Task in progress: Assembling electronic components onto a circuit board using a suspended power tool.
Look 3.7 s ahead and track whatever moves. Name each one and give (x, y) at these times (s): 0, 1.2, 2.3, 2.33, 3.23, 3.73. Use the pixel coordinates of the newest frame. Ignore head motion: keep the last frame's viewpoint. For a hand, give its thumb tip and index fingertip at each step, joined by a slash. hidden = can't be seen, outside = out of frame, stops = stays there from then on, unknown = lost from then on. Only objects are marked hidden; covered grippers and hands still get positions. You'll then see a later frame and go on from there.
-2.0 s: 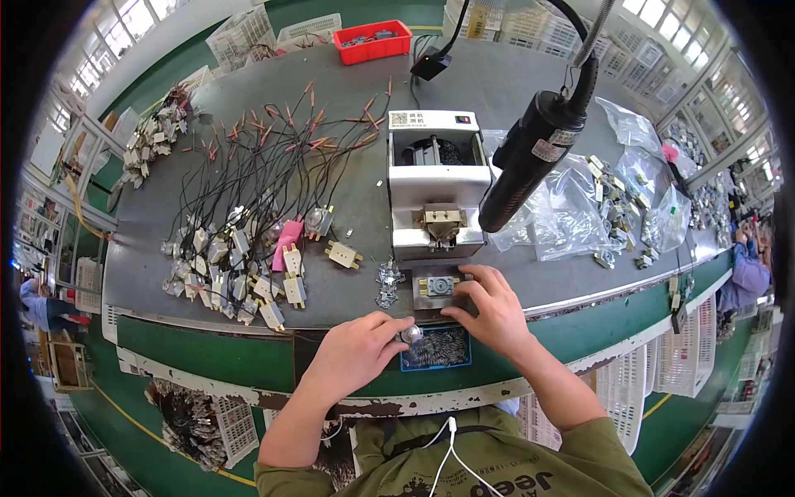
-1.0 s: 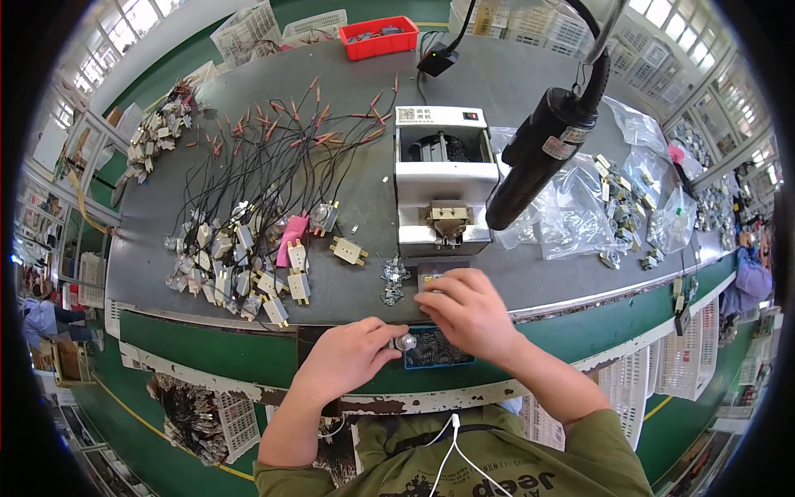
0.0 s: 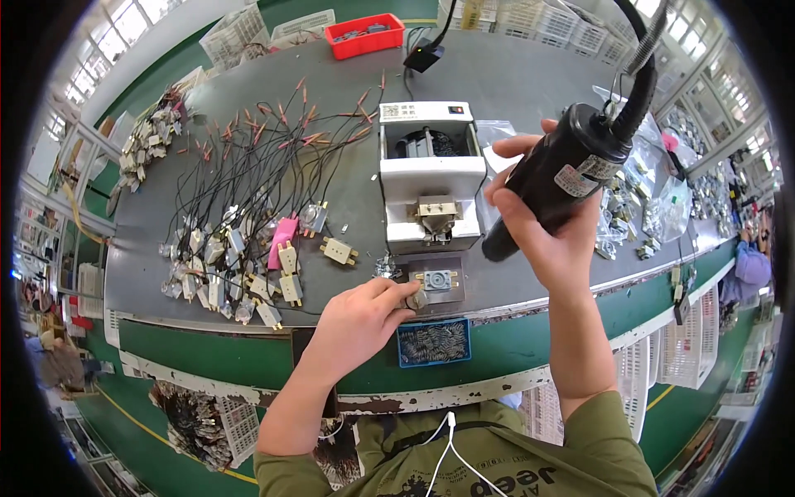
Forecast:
black electric screwdriver: (559, 178) (558, 216) (517, 240) (517, 242) (508, 242) (506, 247)
round silver cap with black wire: (416, 298) (441, 279) (435, 281) (434, 281) (439, 282) hidden
left hand: (411, 316)/(416, 288) (435, 294)/(438, 271) stops
right hand: (495, 196)/(548, 107) (486, 236)/(546, 129) (465, 245)/(561, 149) (464, 245)/(560, 151) (466, 240)/(557, 157) (465, 245)/(553, 158)

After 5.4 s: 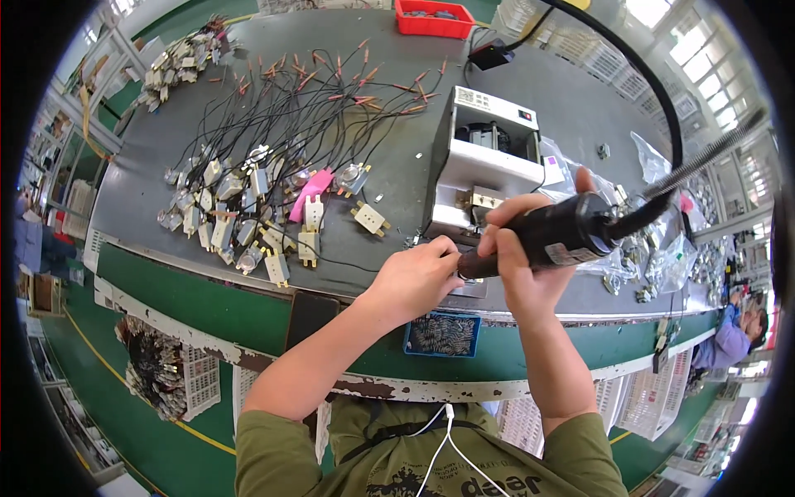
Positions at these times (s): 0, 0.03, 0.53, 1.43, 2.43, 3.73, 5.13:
black electric screwdriver: (544, 236) (542, 234) (530, 235) (576, 200) (578, 248) (597, 273) (580, 163)
round silver cap with black wire: hidden hidden hidden (468, 273) (467, 272) (467, 286) (263, 298)
left hand: (459, 284)/(455, 267) (459, 284)/(454, 267) (457, 285)/(453, 266) (458, 284)/(467, 261) (461, 286)/(464, 262) (457, 295)/(468, 272) (283, 308)/(259, 278)
right hand: (501, 231)/(578, 166) (496, 232)/(572, 165) (475, 240)/(556, 162) (547, 182)/(629, 142) (535, 234)/(617, 184) (552, 260)/(631, 195) (453, 335)/(449, 300)

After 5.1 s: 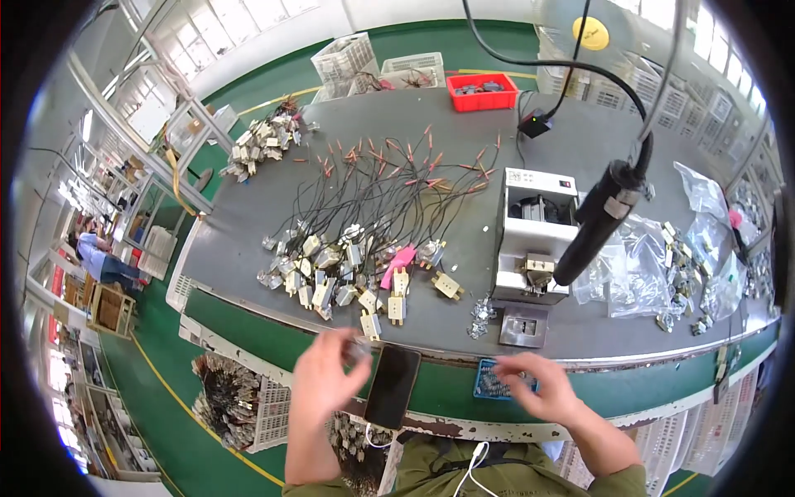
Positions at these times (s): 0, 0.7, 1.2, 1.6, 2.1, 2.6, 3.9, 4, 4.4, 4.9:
black electric screwdriver: (601, 219) (601, 219) (601, 219) (601, 219) (595, 215) (625, 300) (603, 298) stops
round silver cap with black wire: (355, 350) (425, 337) (474, 325) (497, 326) (522, 327) (527, 327) stops
metal block with brass terminals: hidden (590, 353) (518, 326) (519, 327) (530, 329) stops
left hand: (372, 359)/(352, 334) (464, 367)/(485, 347) (467, 331)/(470, 322) (508, 340)/(516, 318) (513, 340)/(524, 324) (518, 341)/(525, 325) stops
right hand: (511, 378)/(507, 349) (568, 374)/(580, 332) (525, 340)/(526, 319) (526, 339)/(527, 318) (554, 255)/(595, 198) (664, 303)/(644, 199) (561, 299)/(622, 234) (556, 299)/(616, 234) (565, 286)/(633, 242) (553, 312)/(597, 229)

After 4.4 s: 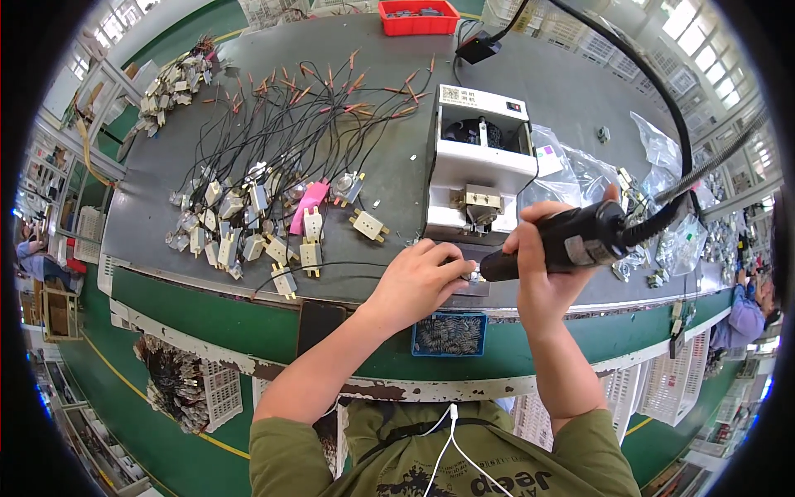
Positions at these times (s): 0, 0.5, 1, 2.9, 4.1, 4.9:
black electric screwdriver: (559, 241) (561, 242) (606, 268) (536, 232) (583, 249) (550, 241)
left hand: (463, 285)/(465, 270) (461, 287)/(466, 272) (468, 213)/(468, 204) (458, 286)/(452, 266) (461, 286)/(462, 270) (461, 286)/(456, 267)
right hand: (519, 226)/(605, 181) (505, 260)/(566, 159) (586, 266)/(669, 196) (483, 257)/(523, 145) (525, 238)/(619, 154) (496, 237)/(596, 165)

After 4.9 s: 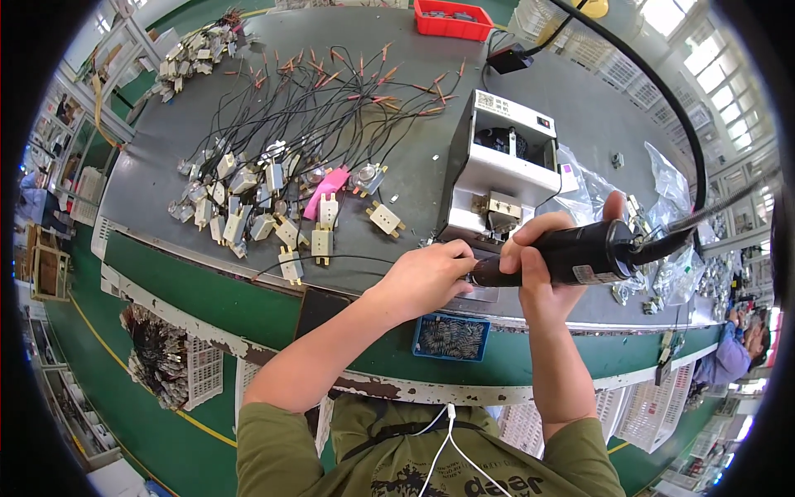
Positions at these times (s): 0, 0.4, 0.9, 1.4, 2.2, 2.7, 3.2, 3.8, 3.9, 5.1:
black electric screwdriver: (562, 257) (555, 256) (550, 248) (611, 254) (585, 175) stops
round silver cap with black wire: hidden hidden hidden (480, 276) (434, 313) (435, 314) (435, 308) stops
left hand: (468, 291)/(465, 271) (468, 291)/(466, 273) (470, 289)/(464, 270) (467, 293)/(477, 270) (428, 326)/(440, 305) (428, 326)/(441, 304) (425, 321)/(439, 296) stops
right hand: (520, 246)/(619, 191) (512, 252)/(607, 181) (495, 242)/(575, 186) (592, 242)/(661, 195) (523, 296)/(531, 286) (591, 271)/(598, 265) (598, 280)/(600, 273) (538, 245)/(547, 232) (538, 243)/(546, 231) (448, 340)/(452, 333)

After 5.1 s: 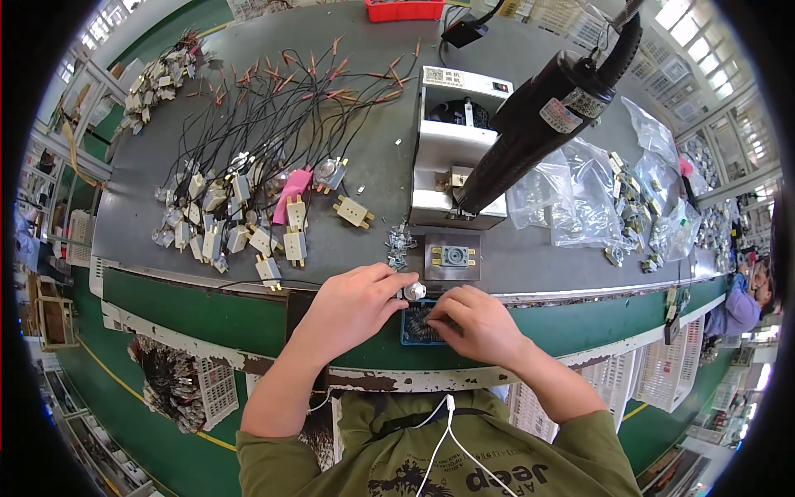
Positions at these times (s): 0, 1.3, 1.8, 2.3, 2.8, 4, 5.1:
round silver cap with black wire: (414, 291) (444, 295) (405, 248) (415, 257) (436, 294) (453, 308) (442, 269)
left hand: (405, 307)/(412, 280) (429, 318)/(440, 288) (394, 256)/(401, 246) (392, 272)/(399, 252) (403, 314)/(405, 296) (443, 333)/(451, 301) (434, 287)/(441, 257)
right hand: (436, 325)/(438, 317) (444, 317)/(445, 274) (415, 253)/(415, 243) (430, 261)/(430, 247) (435, 313)/(426, 279) (457, 319)/(448, 286) (470, 269)/(470, 257)

